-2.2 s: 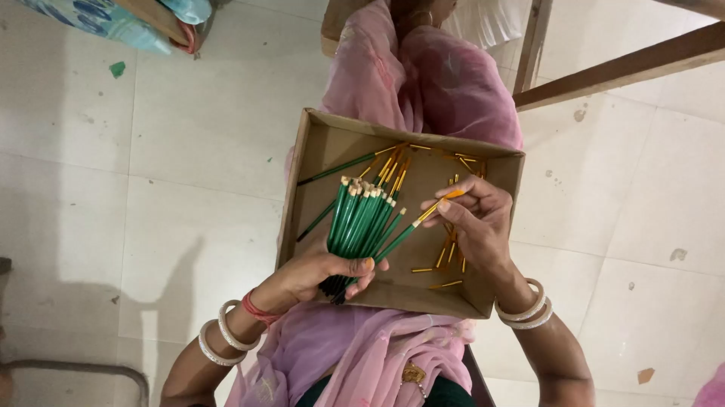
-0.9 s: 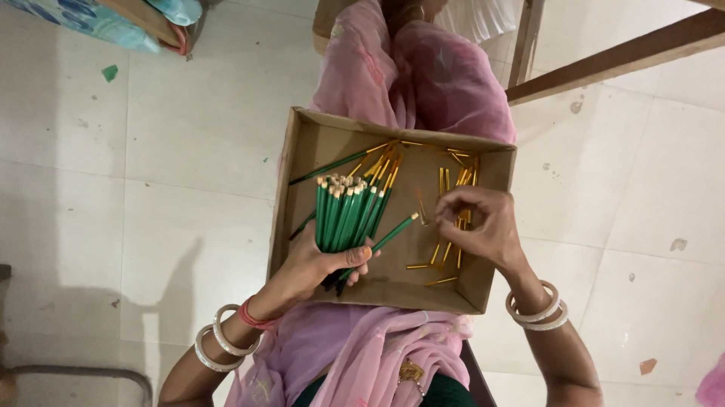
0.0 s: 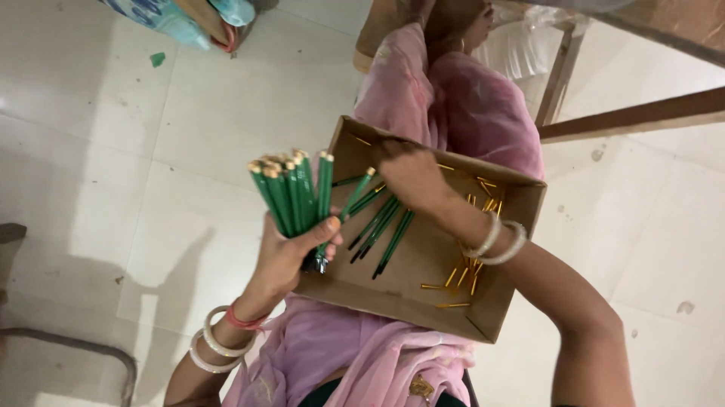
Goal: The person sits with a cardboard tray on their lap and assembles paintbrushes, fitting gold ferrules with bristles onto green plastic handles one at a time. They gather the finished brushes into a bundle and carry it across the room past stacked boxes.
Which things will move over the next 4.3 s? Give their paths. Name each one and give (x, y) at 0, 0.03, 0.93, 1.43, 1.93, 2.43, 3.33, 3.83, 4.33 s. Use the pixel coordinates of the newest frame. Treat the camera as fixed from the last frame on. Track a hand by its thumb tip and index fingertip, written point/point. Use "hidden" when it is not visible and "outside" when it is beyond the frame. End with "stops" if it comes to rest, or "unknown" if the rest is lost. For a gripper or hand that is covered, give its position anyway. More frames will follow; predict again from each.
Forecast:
bundle of green brush handles: (299, 206) (302, 206) (363, 224) (366, 226) (385, 252) (348, 213) (359, 229) (371, 232) (388, 254)
green brush handle: (351, 201) (354, 202) (405, 248) (408, 249) (400, 239) hidden hidden hidden hidden
gold ferrule with bristles: hidden hidden (470, 210) (461, 217) (445, 221) hidden hidden hidden hidden
green brush handle: hidden hidden hidden hidden hidden hidden (394, 249) (407, 256) (408, 250)
gold ferrule with bristles: hidden hidden hidden hidden hidden hidden hidden (463, 223) (447, 229)
left hand: (335, 221)/(336, 213) (338, 222)/(339, 214) (386, 254)/(392, 252) (390, 255)/(393, 251) (372, 264)/(382, 230) (371, 228)/(370, 219) (382, 251)/(382, 248) (394, 257)/(396, 262) (396, 259)/(397, 243)
right hand: (385, 166)/(387, 163) (379, 166)/(383, 164) (471, 215)/(471, 205) (460, 222)/(459, 213) (450, 219)/(451, 214) (461, 218)/(476, 220) (456, 212)/(464, 203) (470, 216)/(464, 215) (456, 224)/(452, 223)

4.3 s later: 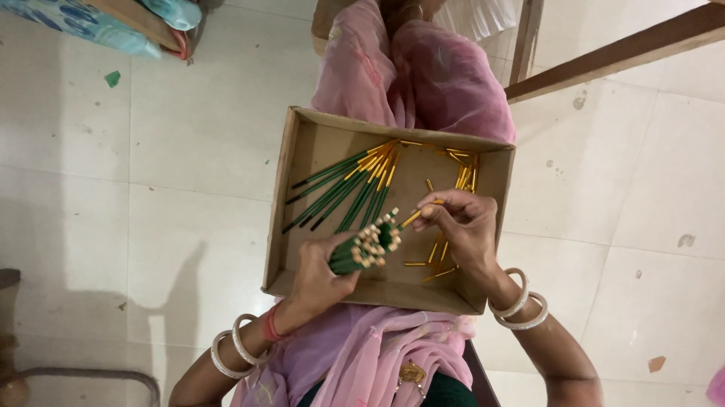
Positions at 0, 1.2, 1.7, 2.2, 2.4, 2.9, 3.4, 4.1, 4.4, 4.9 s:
bundle of green brush handles: (360, 249) (331, 222) (324, 214) (347, 235) (351, 236) (355, 237) (356, 231) (343, 220) (337, 216) (347, 229)
gold ferrule with bristles: (419, 213) (406, 195) hidden hidden hidden hidden hidden hidden hidden hidden
gold ferrule with bristles: hidden hidden hidden (441, 204) (431, 208) (426, 213) (424, 208) hidden hidden hidden
left hand: (369, 252)/(368, 236) (362, 240)/(364, 238) (350, 230)/(348, 227) (366, 259)/(371, 247) (368, 264)/(373, 268) (369, 261)/(375, 260) (379, 261)/(379, 260) (334, 242)/(327, 210) (323, 238)/(318, 207) (367, 250)/(378, 237)
right hand: (427, 206)/(423, 205) (424, 205)/(419, 202) (429, 192)/(437, 186) (435, 212)/(435, 204) (429, 209)/(428, 202) (424, 216)/(420, 210) (422, 231)/(409, 209) (431, 223)/(442, 220) (432, 221)/(439, 211) (437, 209)/(430, 207)

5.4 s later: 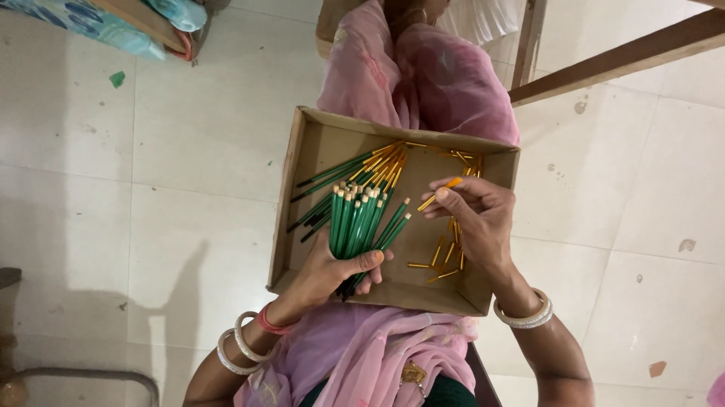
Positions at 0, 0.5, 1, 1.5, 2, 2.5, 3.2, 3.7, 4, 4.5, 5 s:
bundle of green brush handles: (355, 232) (357, 230) (359, 229) (358, 227) (315, 216) (364, 234) (359, 238) (370, 244) (352, 232) (324, 215) (327, 218)
gold ferrule with bristles: (439, 194) (430, 200) (426, 200) (418, 206) hidden hidden hidden hidden hidden hidden hidden
gold ferrule with bristles: hidden hidden hidden hidden hidden hidden (463, 195) (437, 205) hidden hidden hidden
left hand: (381, 254)/(384, 248) (381, 254)/(380, 242) (382, 251)/(377, 237) (383, 245)/(375, 253) (344, 220)/(348, 213) (385, 255)/(388, 244) (384, 265)/(385, 261) (370, 263)/(374, 252) (334, 252)/(340, 212) (354, 231)/(360, 236) (355, 234)/(359, 238)
right hand: (443, 190)/(435, 186) (435, 196)/(429, 190) (430, 196)/(427, 192) (417, 200)/(418, 204) (433, 193)/(440, 166) (446, 259)/(439, 250) (468, 192)/(460, 189) (439, 202)/(435, 203) (447, 169)/(447, 150) (427, 158)/(427, 158) (419, 167)/(416, 148)

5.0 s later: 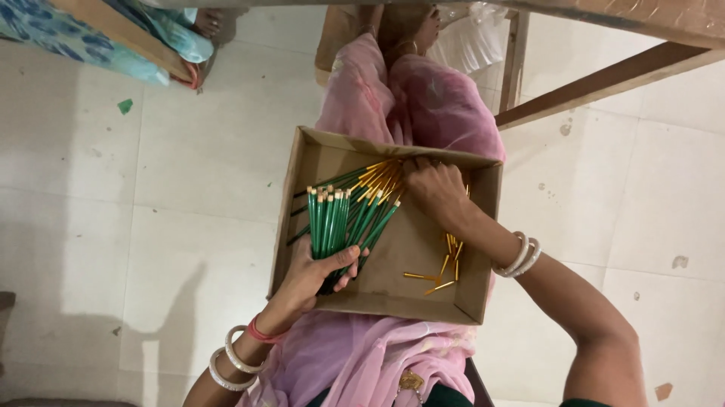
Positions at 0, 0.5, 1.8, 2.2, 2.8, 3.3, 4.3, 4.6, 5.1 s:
bundle of green brush handles: (330, 232) (320, 233) (339, 240) (360, 259) (330, 228) (340, 239) (327, 249) (352, 239) (350, 248)
green brush handle: hidden hidden (377, 252) (377, 232) (378, 266) stops
gold ferrule with bristles: hidden hidden (423, 219) (408, 215) (406, 264) stops
left hand: (357, 246)/(360, 251) (348, 246)/(353, 252) (355, 260)/(366, 269) (345, 275)/(350, 240) (355, 244)/(356, 246) (363, 259)/(361, 256) (328, 260)/(328, 224) (374, 253)/(382, 248) (373, 263)/(373, 271)
right hand: (415, 185)/(412, 168) (417, 184)/(413, 161) (423, 221)/(421, 211) (406, 219)/(404, 206) (448, 225)/(453, 225) (447, 212)/(445, 204) (451, 219)/(447, 209) (447, 260)/(451, 253) (437, 236)/(435, 222)

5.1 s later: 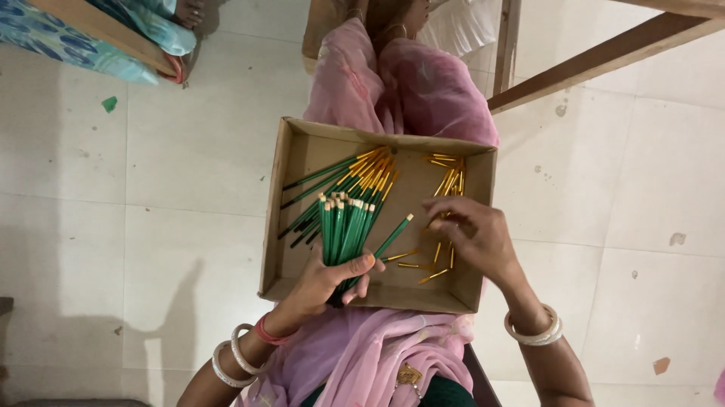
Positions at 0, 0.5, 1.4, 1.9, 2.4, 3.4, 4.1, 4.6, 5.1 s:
bundle of green brush handles: (344, 242) (335, 240) (325, 241) (356, 240) (355, 239) (351, 240) (308, 223) (326, 235) (328, 233)
left hand: (368, 257)/(369, 264) (357, 258)/(358, 266) (321, 243)/(318, 212) (374, 256)/(384, 248) (374, 258)/(379, 258) (370, 258)/(367, 265) (331, 234)/(332, 236) (353, 250)/(356, 249) (354, 249)/(362, 249)
right hand: (433, 226)/(430, 212) (434, 212)/(432, 203) (445, 195)/(443, 167) (453, 223)/(447, 206) (451, 211)/(444, 197) (425, 204)/(430, 199) (410, 219)/(399, 206) (438, 199)/(433, 193) (435, 193)/(430, 190)

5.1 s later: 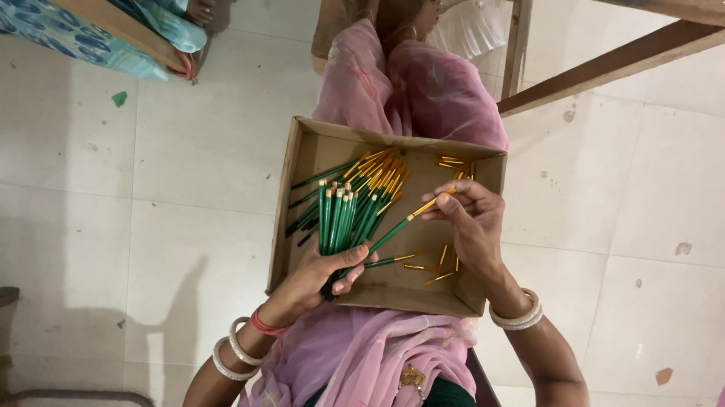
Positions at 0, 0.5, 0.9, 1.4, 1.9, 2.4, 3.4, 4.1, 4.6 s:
bundle of green brush handles: (335, 232) (355, 241) (329, 223) (348, 239) (352, 239) (373, 268) (348, 237) (337, 226) (341, 220)
gold ferrule with bristles: hidden hidden hidden (437, 207) (430, 208) (424, 210) (424, 205) (415, 186) hidden
left hand: (361, 248)/(368, 249) (364, 257)/(360, 240) (349, 238)/(353, 227) (375, 254)/(380, 258) (375, 255)/(380, 252) (371, 265)/(368, 239) (370, 250)/(389, 254) (361, 237)/(377, 239) (330, 242)/(324, 211)
right hand: (443, 195)/(438, 192) (430, 201)/(428, 198) (460, 215)/(451, 204) (439, 207)/(437, 198) (435, 203)/(427, 201) (423, 206)/(419, 206) (425, 222)/(402, 224) (654, 28)/(652, 4) (460, 178)/(450, 167)

